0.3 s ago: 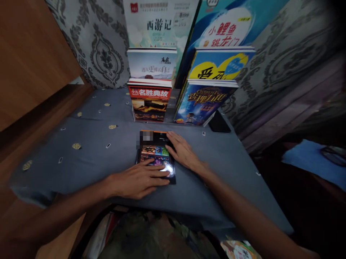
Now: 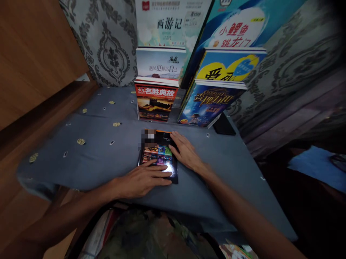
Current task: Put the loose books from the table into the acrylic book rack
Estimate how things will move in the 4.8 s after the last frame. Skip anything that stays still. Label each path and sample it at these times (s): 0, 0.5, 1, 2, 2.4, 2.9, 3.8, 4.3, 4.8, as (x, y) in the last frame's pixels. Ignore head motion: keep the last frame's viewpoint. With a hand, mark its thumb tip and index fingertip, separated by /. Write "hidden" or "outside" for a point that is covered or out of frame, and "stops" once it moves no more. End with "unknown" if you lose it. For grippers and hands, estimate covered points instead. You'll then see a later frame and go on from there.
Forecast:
black and orange animal book (动物王国): (159, 155) (159, 155) (159, 143) (160, 142) (160, 141) (159, 142) (159, 143) (155, 146) (155, 145)
left hand: (154, 183)/(171, 184) (148, 181)/(171, 184) (151, 167)/(172, 168) (148, 133)/(153, 126) (149, 141)/(153, 125) (152, 138)/(152, 127) (151, 136)/(153, 127) stops
right hand: (170, 146)/(167, 134) (169, 148)/(167, 136) (169, 148)/(167, 137) (171, 147)/(167, 136) (170, 150)/(167, 137) (168, 142)/(168, 131) (170, 137)/(169, 127) (171, 149)/(168, 138) (160, 170)/(157, 155)

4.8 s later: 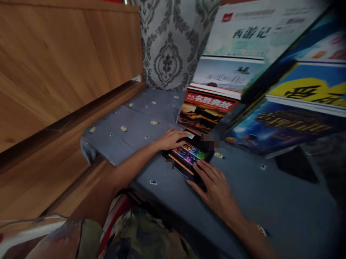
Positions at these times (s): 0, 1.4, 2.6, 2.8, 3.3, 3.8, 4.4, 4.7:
black and orange animal book (动物王国): (188, 153) (193, 152) (194, 152) (193, 152) (195, 153) (195, 154) (191, 152) (190, 152)
left hand: (185, 143)/(190, 136) (185, 141)/(188, 137) (197, 153)/(205, 152) (208, 147)/(220, 147) (196, 160)/(211, 163) (184, 168)/(199, 173) (179, 131)/(189, 131) (179, 131)/(188, 132)

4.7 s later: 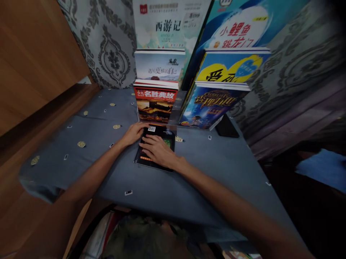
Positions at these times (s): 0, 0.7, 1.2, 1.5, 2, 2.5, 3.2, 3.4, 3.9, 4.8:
black and orange animal book (动物王国): (157, 146) (156, 147) (157, 146) (163, 148) (162, 150) (162, 153) (162, 153) (162, 153) (164, 153) (157, 117)
left hand: (142, 129)/(151, 127) (148, 132)/(151, 128) (148, 133)/(151, 130) (155, 141)/(160, 139) (155, 140)/(160, 138) (146, 178)/(155, 151) (147, 178)/(153, 161) (147, 176)/(155, 166) (146, 174)/(159, 165) unknown
right hand: (143, 151)/(139, 146) (163, 147)/(158, 140) (167, 137)/(164, 130) (169, 137)/(164, 130) (169, 138)/(164, 132) (170, 146)/(166, 138) (169, 155)/(166, 146) (169, 157)/(167, 146) (169, 157)/(167, 145) (175, 126)/(170, 126)

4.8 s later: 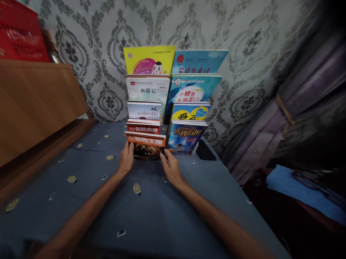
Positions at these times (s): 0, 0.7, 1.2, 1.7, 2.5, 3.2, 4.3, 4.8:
black and orange animal book (动物王国): (146, 147) (146, 146) (146, 146) (145, 126) (144, 130) (145, 134) stops
right hand: (161, 154)/(157, 154) (158, 152)/(156, 155) (157, 152)/(156, 157) (158, 134)/(155, 132) (158, 136)/(156, 136) (157, 140)/(157, 140) (158, 142)/(158, 137) (160, 131)/(157, 118)

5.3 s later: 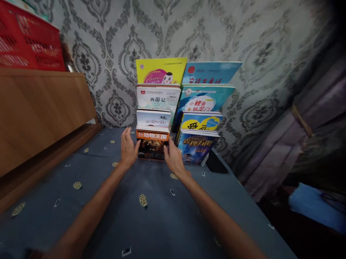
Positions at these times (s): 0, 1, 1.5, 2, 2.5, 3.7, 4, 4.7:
left hand: (139, 139)/(133, 128) (138, 144)/(140, 140) (137, 137)/(139, 129) (135, 135)/(138, 130) (130, 136)/(136, 129) (143, 135)/(137, 121) (142, 133)/(139, 119) (142, 135)/(136, 124)
right hand: (165, 146)/(168, 135) (164, 151)/(164, 149) (158, 143)/(164, 134) (157, 143)/(162, 137) (155, 143)/(161, 139) (158, 129)/(166, 124) (158, 128)/(165, 123) (160, 130)/(164, 125)

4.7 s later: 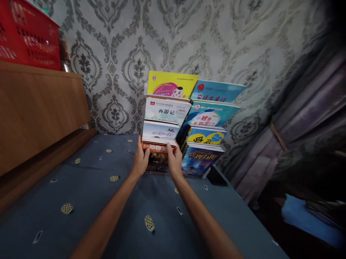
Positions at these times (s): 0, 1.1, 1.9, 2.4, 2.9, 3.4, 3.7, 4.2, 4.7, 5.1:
left hand: (148, 147)/(140, 134) (152, 150)/(156, 138) (145, 156)/(138, 141) (144, 162)/(140, 150) (145, 165)/(140, 152) (146, 166)/(139, 153) (145, 167)/(139, 153) (144, 168)/(139, 154) (154, 151)/(154, 138) (158, 147)/(161, 139)
right hand: (168, 143)/(170, 137) (170, 160)/(171, 150) (170, 181)/(170, 167) (168, 173)/(172, 159) (168, 175)/(172, 160) (168, 177)/(172, 162) (168, 177)/(173, 162) (168, 176)/(172, 162) (172, 175)/(171, 162) (158, 188)/(153, 186)

